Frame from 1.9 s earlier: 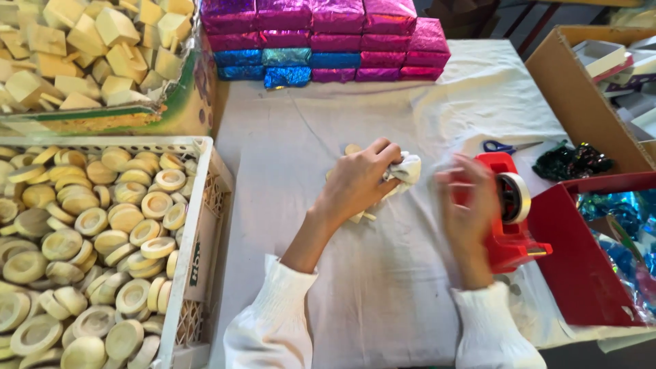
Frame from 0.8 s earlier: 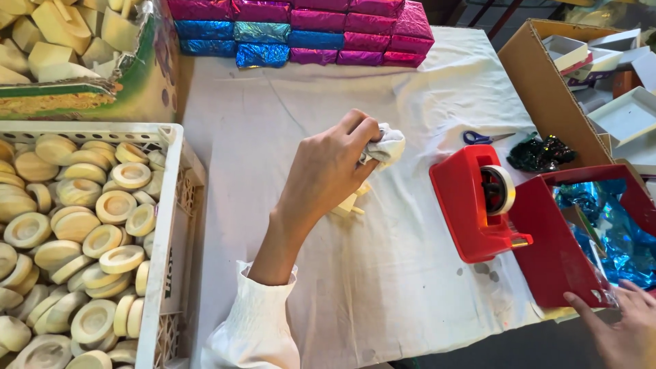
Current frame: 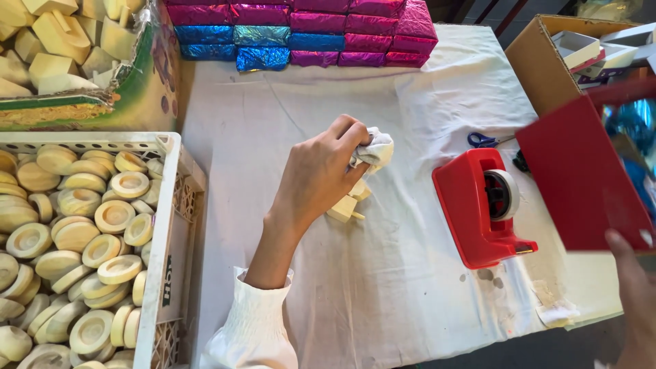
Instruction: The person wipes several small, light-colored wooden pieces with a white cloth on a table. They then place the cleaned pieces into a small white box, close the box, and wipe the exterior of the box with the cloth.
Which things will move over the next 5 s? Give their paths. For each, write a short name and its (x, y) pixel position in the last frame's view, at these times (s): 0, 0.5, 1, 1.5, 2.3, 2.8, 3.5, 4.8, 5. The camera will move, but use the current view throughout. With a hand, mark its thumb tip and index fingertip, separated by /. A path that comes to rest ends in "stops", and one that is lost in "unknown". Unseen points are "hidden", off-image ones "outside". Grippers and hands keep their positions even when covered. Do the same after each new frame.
white cloth: (374, 150) (372, 145) (406, 225) (390, 232) stops
red box of foil wrappers: (600, 164) (528, 101) (540, 112) (575, 104) (583, 99) (549, 104) (526, 111) stops
blue-handled scissors: (486, 140) (486, 140) (486, 140) (486, 140) (484, 141) (413, 129) stops
dark green cloth: (521, 161) (521, 161) (521, 161) (521, 161) (521, 161) (521, 161) (521, 161) (505, 130) (470, 130)
left hand: (367, 161)/(363, 142) (363, 157)/(363, 132) (409, 222)/(422, 186) (447, 140)/(447, 142) (473, 158)/(482, 147) (393, 155)/(394, 138) (416, 199)/(418, 183) (464, 197)/(444, 169) (454, 188)/(437, 163)
right hand: (606, 238)/(626, 231) (517, 148)/(543, 151) (516, 152)/(542, 153) (545, 165)/(571, 169) (549, 167)/(574, 173) (517, 159)/(540, 160) (560, 161)/(594, 145) (508, 114)/(512, 104) (472, 119)/(471, 101)

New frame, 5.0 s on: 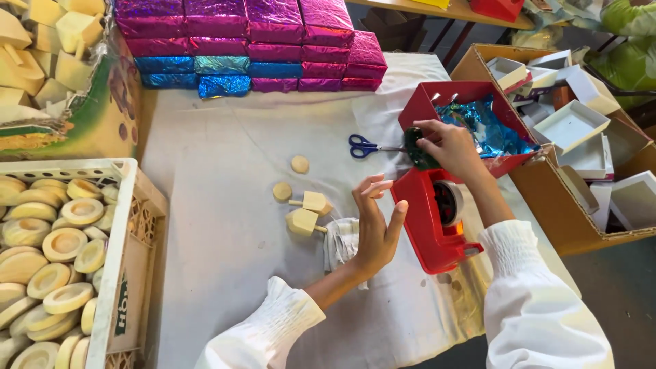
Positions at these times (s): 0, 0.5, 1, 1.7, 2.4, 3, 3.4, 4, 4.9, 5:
dark green cloth: (420, 149) (410, 183) stops
red tape dispenser: (434, 218) (434, 218) (479, 236) (538, 235) (529, 235) stops
small white box base: hidden hidden hidden hidden hidden hidden hidden (592, 155) (376, 173) (380, 174)
patterned box lid: hidden hidden hidden hidden hidden hidden hidden (629, 151) (379, 162) (382, 165)
left hand: (403, 205)/(388, 182) (407, 211)/(394, 192) (409, 223)/(397, 205) (411, 227)/(400, 209) (439, 340)/(449, 284) (447, 308)/(457, 288) (430, 310)/(441, 295) (435, 305)/(442, 294) (437, 311)/(447, 305) (450, 310)/(459, 302)
right hand: (423, 139)/(421, 122) (453, 251)/(489, 221) (494, 281)/(519, 260) (552, 273)/(578, 260) (541, 274)/(576, 258) (630, 184)/(654, 176) (549, 207)/(549, 198) (642, 166)/(635, 166) (383, 203)/(389, 172) (379, 201)/(381, 169)

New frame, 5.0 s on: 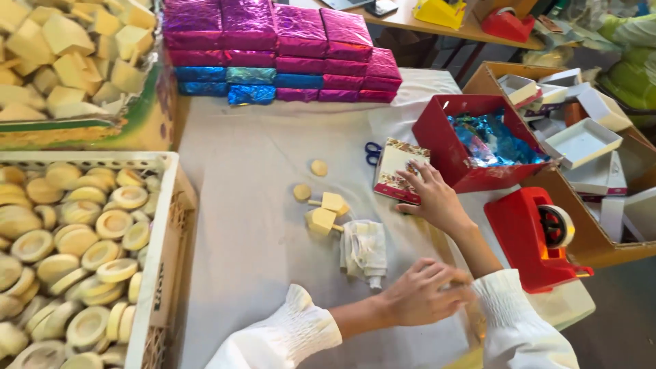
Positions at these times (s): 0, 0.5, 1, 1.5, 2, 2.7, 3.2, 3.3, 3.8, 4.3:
small white box base: (400, 176) (411, 148) (382, 179) (367, 176) (369, 175) (345, 178) (298, 152) (297, 152) (295, 148) (292, 154)
patterned box lid: (402, 168) (395, 148) (356, 177) (363, 173) (370, 171) (375, 173) (531, 146) (543, 149) (505, 185) (496, 186)
right hand: (397, 201)/(401, 172) (416, 173)/(417, 160) (403, 188)/(406, 173) (356, 199)/(382, 179) (364, 193)/(388, 173) (394, 205)/(381, 169) (488, 188)/(529, 166) (512, 193)/(551, 172) (490, 196)/(502, 200) (416, 182)/(421, 165)

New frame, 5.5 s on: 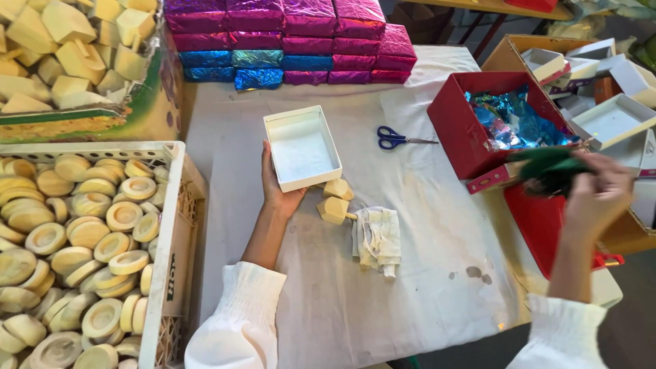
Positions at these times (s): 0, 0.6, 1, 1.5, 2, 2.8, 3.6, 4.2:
white cloth: (376, 238) (376, 238) (369, 239) (459, 170) (403, 164) (360, 217) (365, 220) (362, 207)
small white box base: (302, 148) (303, 151) (330, 158) (397, 219) (398, 228) (375, 206) stops
left hand: (263, 144)/(292, 137) (265, 146)/(294, 139) (296, 150)/(316, 148) (388, 200)/(381, 187) (403, 261)/(370, 204) (370, 242)/(339, 189) (370, 246)/(343, 192) (371, 242)/(344, 189)
right hand: (578, 180)/(578, 158) (539, 165)/(543, 153) (373, 257)/(363, 236) (464, 180)/(471, 163) (406, 175)/(411, 158) (352, 210)/(348, 200) (372, 228)/(360, 223) (373, 203)/(363, 196)

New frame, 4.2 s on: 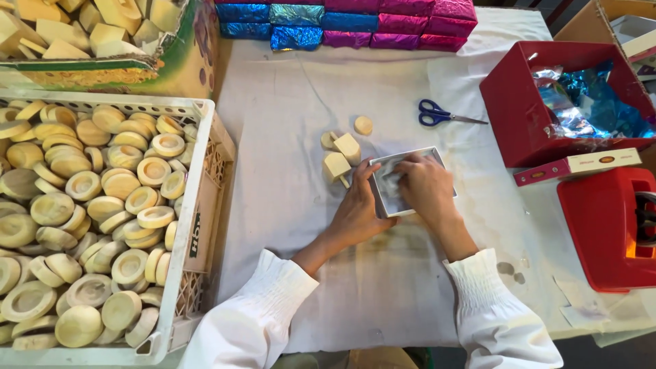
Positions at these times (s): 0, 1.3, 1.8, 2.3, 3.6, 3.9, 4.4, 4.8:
white cloth: (393, 184) (388, 189) (401, 193) (392, 194) (388, 197) (395, 205) (392, 195) (412, 182)
right hand: (405, 181)/(396, 173) (400, 185)/(384, 175) (403, 189)/(401, 190) (391, 193)/(382, 182) (386, 198)/(379, 182) (399, 203)/(390, 196) (387, 193)/(382, 181) (418, 183)/(418, 173)

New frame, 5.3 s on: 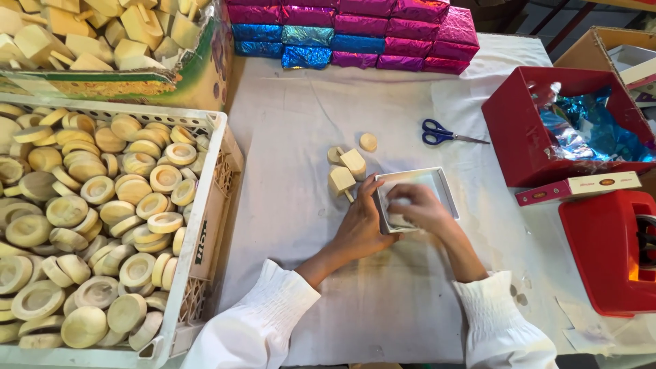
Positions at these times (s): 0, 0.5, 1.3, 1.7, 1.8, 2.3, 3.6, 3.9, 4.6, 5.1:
white cloth: (400, 213) (407, 197) (403, 221) (470, 163) (461, 164) (479, 175) stops
wooden spinning top: (341, 180) (341, 180) (341, 180) (341, 180) (341, 180) (344, 183) (382, 186) stops
left hand: (403, 236)/(379, 177) (400, 235)/(383, 178) (405, 240)/(381, 178) (399, 229)/(379, 173) (401, 226)/(379, 171) (355, 195)/(343, 158) (391, 199)/(382, 160) (375, 184)/(372, 159) (373, 185)/(368, 161) (356, 179)/(363, 158)
right hand: (393, 207)/(393, 199) (400, 197)/(397, 183) (403, 218)/(401, 219) (478, 162)/(480, 152) (457, 168)/(463, 158) (429, 169)/(440, 157) (391, 190)/(392, 171) (393, 205)/(385, 178) (384, 199)/(394, 187) (414, 173)/(417, 169)

